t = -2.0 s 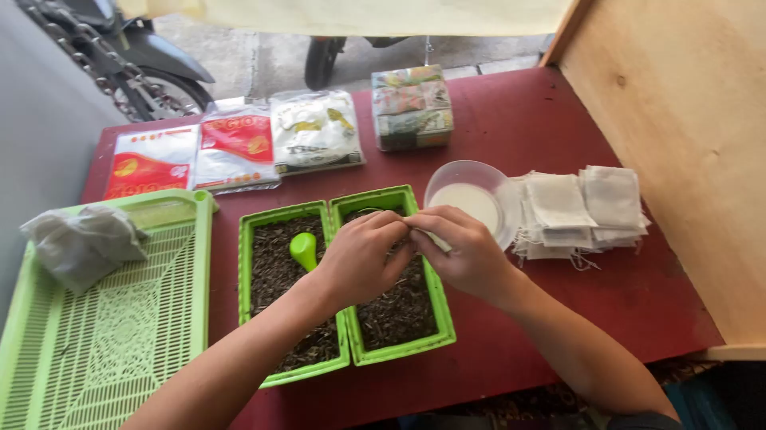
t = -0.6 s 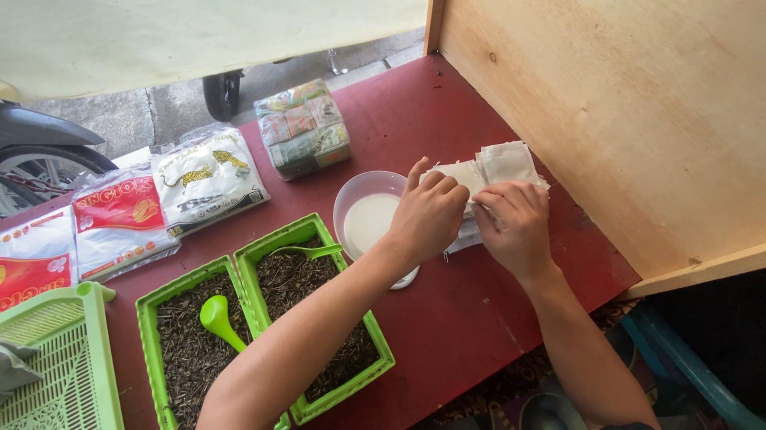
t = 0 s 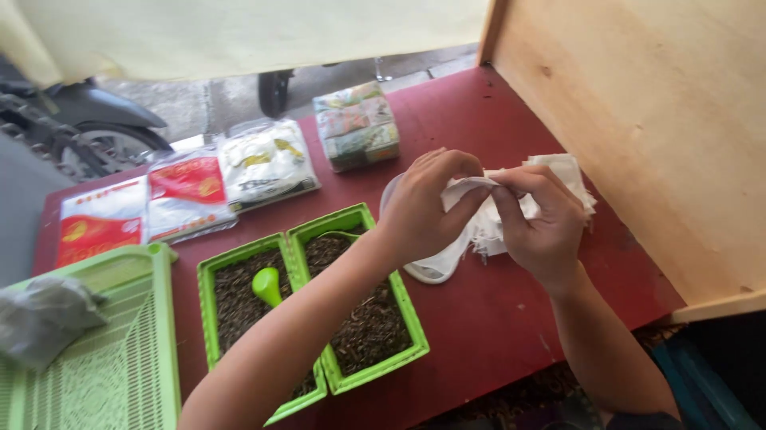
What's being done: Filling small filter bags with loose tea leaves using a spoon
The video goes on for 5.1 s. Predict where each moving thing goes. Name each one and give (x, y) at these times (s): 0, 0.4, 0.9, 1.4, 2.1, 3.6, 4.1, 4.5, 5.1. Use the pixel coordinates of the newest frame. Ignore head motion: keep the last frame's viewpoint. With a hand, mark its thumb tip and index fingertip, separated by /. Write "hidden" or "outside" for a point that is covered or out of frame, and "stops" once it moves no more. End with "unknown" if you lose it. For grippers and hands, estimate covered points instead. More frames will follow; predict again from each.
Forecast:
white filter bag: (461, 209) (293, 311) (287, 319) (299, 319) (310, 303) (327, 305) stops
green plastic spoon: (342, 236) (342, 236) (342, 236) (342, 236) (342, 236) (335, 240) (345, 236) (349, 244) (353, 248)
left hand: (485, 191)/(479, 175) (306, 267)/(310, 262) (300, 280)/(292, 303) (312, 305)/(300, 293) (323, 295)/(323, 284) (333, 297)/(333, 293) stops
right hand: (488, 182)/(489, 175) (314, 271)/(307, 266) (305, 294)/(306, 289) (305, 289)/(319, 296) (328, 285)/(325, 284) (332, 244)/(330, 237) (341, 236)/(349, 235) (339, 239)/(347, 236) (336, 241)/(345, 245)

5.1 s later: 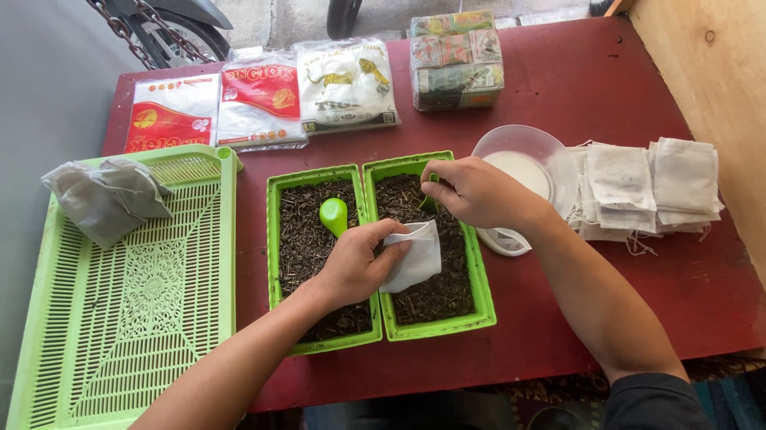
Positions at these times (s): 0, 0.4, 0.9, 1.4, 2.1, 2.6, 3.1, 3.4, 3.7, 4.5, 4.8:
green plastic spoon: (430, 198) (436, 189) (442, 170) (445, 165) (449, 159) (437, 172) (433, 174) (434, 176) (434, 184) stops
left hand: (409, 243)/(412, 239) (408, 247)/(413, 239) (410, 254)/(413, 249) (394, 241)/(407, 232) (393, 235)/(399, 231) (397, 241)/(399, 237) (403, 246)/(399, 240) (403, 238)/(402, 232) (407, 240)/(402, 231) (409, 234)/(382, 210) (404, 220)/(392, 227)
right hand: (425, 187)/(432, 192) (432, 174)/(439, 185) (447, 146)/(445, 159) (462, 130)/(455, 142) (471, 120)/(463, 133) (453, 138)/(444, 150) (442, 145)/(435, 156) (442, 146)/(437, 158) (437, 155)/(432, 168) (432, 165)/(430, 180) (438, 160)/(436, 174)

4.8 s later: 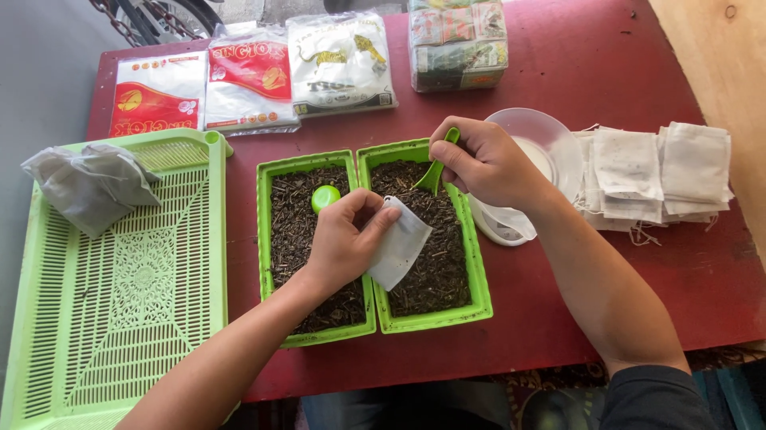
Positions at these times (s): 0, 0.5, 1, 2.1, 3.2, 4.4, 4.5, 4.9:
white filter bag: (399, 242) (402, 230) (398, 237) (395, 234) (391, 233) (405, 222) (404, 220) (396, 213)
green plastic spoon: (431, 176) (434, 175) (422, 180) (415, 182) (410, 189) (444, 168) (443, 169) (431, 198)
left hand: (399, 209)/(386, 216) (400, 198)/(395, 203) (400, 206)/(395, 209) (380, 196)/(379, 196) (388, 201)/(383, 196) (392, 209)/(394, 205) (390, 207)/(391, 204) (384, 196)/(382, 195)
right hand: (435, 146)/(432, 161) (435, 151)/(432, 163) (425, 162)/(423, 169) (427, 187)/(426, 184) (424, 199)/(420, 196) (461, 169)/(464, 170) (454, 145)/(460, 154) (435, 181)/(429, 179)

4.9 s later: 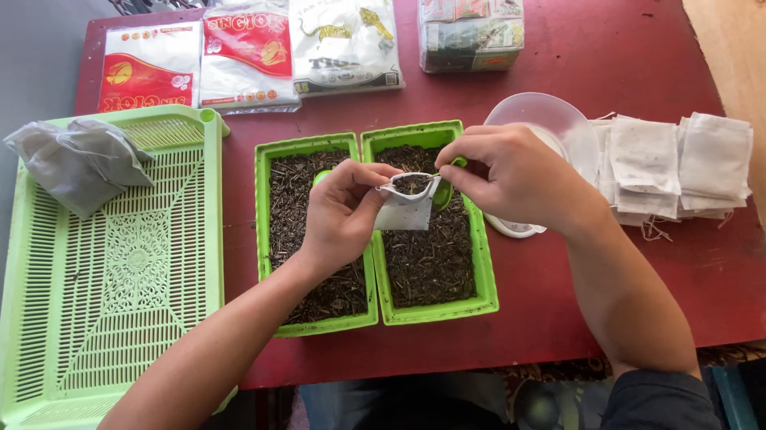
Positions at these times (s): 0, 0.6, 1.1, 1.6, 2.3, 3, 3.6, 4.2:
white filter bag: (406, 203) (415, 194) (416, 186) (415, 187) (409, 190) (410, 193) (401, 186) (398, 187)
green plastic spoon: (444, 189) (449, 187) (453, 176) (451, 185) (446, 186) (441, 173) (439, 175) (437, 177)
right hand: (449, 170)/(443, 168) (448, 170)/(444, 171) (453, 163)/(448, 167) (454, 168)/(449, 171) (443, 167)/(445, 168) (449, 158)/(445, 156) (443, 164)/(445, 159) (434, 156)/(447, 172)

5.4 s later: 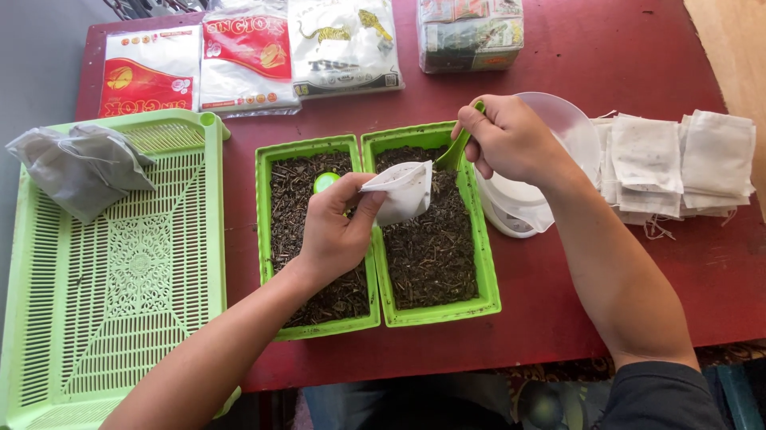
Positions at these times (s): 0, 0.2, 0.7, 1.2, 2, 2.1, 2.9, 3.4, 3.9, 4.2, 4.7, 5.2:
white filter bag: (402, 193) (401, 195) (411, 203) (415, 214) (414, 211) (415, 211) (421, 213) (418, 215) (416, 213) (416, 214) (426, 199) (416, 195)
green plastic spoon: (454, 152) (457, 149) (468, 138) (472, 137) (463, 140) (466, 138) (458, 149) (454, 154) (449, 162) (443, 170) (455, 146) (407, 171)
left hand: (379, 189)/(388, 188) (378, 191)/(386, 189) (390, 201)/(392, 200) (399, 207)/(400, 200) (406, 208)/(399, 209) (407, 211)/(394, 212) (411, 217)/(400, 214) (410, 212)/(400, 213) (407, 203)/(400, 200) (409, 201)/(400, 202) (417, 181)/(415, 173) (400, 189)/(398, 186)
right hand: (465, 109)/(461, 139) (467, 107)/(463, 134) (485, 85)/(477, 113) (504, 75)/(492, 108) (482, 86)/(475, 114) (490, 84)/(481, 108) (485, 90)/(473, 122) (469, 109)/(466, 139) (455, 127)/(454, 152) (447, 136)/(448, 159) (459, 111)/(468, 133) (421, 171)/(429, 168)

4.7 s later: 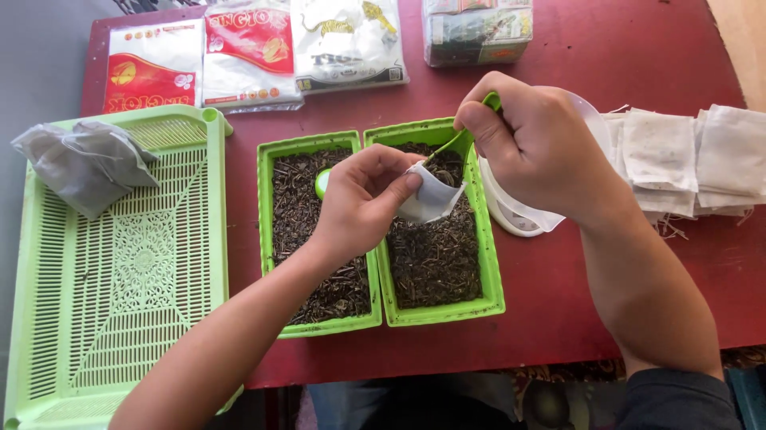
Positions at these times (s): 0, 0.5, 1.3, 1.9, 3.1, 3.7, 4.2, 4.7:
white filter bag: (429, 197) (419, 193) (412, 182) (416, 185) (412, 171) (414, 180) (412, 188) (417, 190)
green plastic spoon: (458, 143) (406, 170) (414, 157) (460, 139) (441, 189) stops
left hand: (420, 179)/(418, 170) (402, 187)/(400, 183) (385, 173)/(383, 181) (390, 177)/(385, 180) (385, 179)/(386, 179) (388, 178)/(392, 179) (396, 178)/(400, 183) (391, 175)/(397, 187)
right hand: (463, 106)/(472, 130) (423, 169)/(432, 166) (438, 176)/(437, 159) (479, 94)/(486, 120) (445, 170)/(439, 141) (434, 163)/(445, 166) (434, 173)/(437, 167) (443, 168)/(446, 164)

